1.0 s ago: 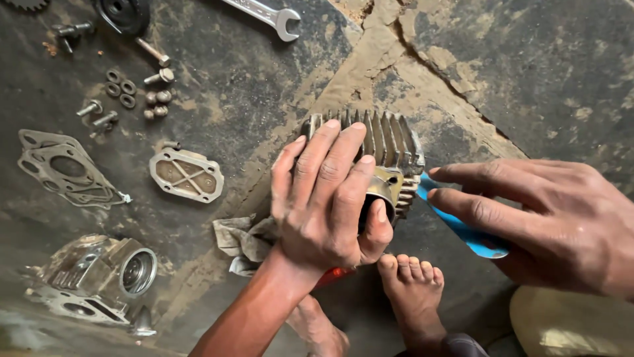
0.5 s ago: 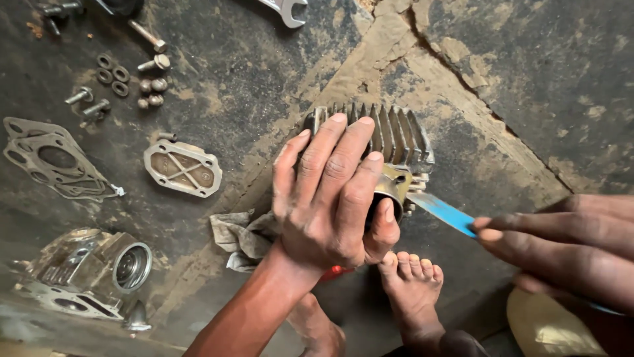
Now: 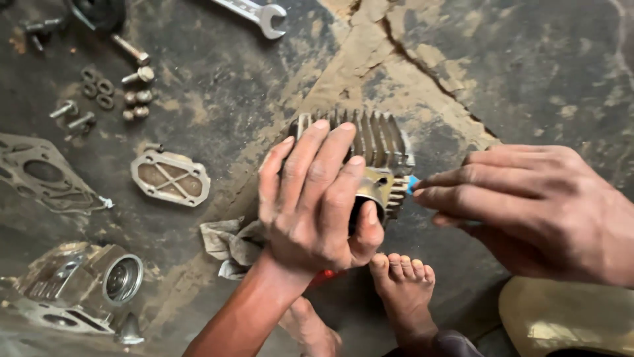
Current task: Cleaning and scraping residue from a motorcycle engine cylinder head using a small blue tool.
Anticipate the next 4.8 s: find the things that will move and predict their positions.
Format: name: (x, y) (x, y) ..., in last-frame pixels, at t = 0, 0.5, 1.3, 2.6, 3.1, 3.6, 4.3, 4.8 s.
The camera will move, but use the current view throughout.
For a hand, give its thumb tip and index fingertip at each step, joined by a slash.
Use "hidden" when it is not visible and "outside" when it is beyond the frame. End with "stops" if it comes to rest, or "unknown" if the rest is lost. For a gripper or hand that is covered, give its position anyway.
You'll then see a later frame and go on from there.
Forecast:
blue hacksaw blade scraper: (418, 186) (447, 217) (432, 216) (419, 222) (426, 224) (423, 222) (407, 204) (425, 224)
left hand: (368, 196)/(357, 156) (374, 198)/(362, 161) (373, 206)/(365, 170) (359, 199)/(344, 161) (359, 200)/(344, 162) (357, 196)/(340, 158) (355, 195)/(338, 157) (352, 189)/(335, 151)
right hand: (451, 234)/(433, 201) (481, 264)/(457, 222) (445, 252)/(440, 224) (441, 273)/(423, 240) (444, 275)/(421, 243) (441, 264)/(419, 235) (432, 235)/(412, 217) (438, 245)/(420, 232)

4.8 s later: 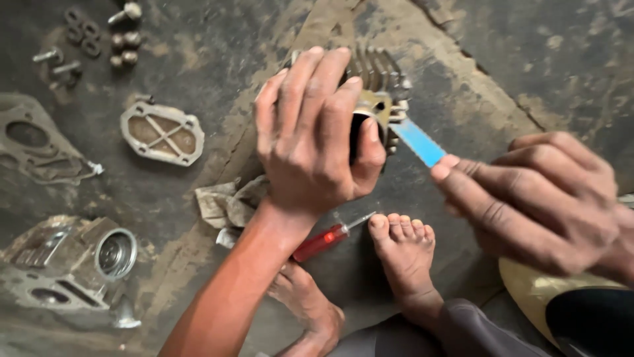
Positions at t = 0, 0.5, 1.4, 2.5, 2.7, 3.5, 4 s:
blue hacksaw blade scraper: (433, 156) (438, 145) (445, 128) (463, 125) (452, 146) (448, 145) (424, 152)
left hand: (364, 116)/(348, 80) (351, 104)/(332, 67) (364, 112)/(348, 73) (364, 117)/(350, 78) (368, 113)/(354, 73) (374, 116)/(362, 78) (377, 109)/(364, 72)

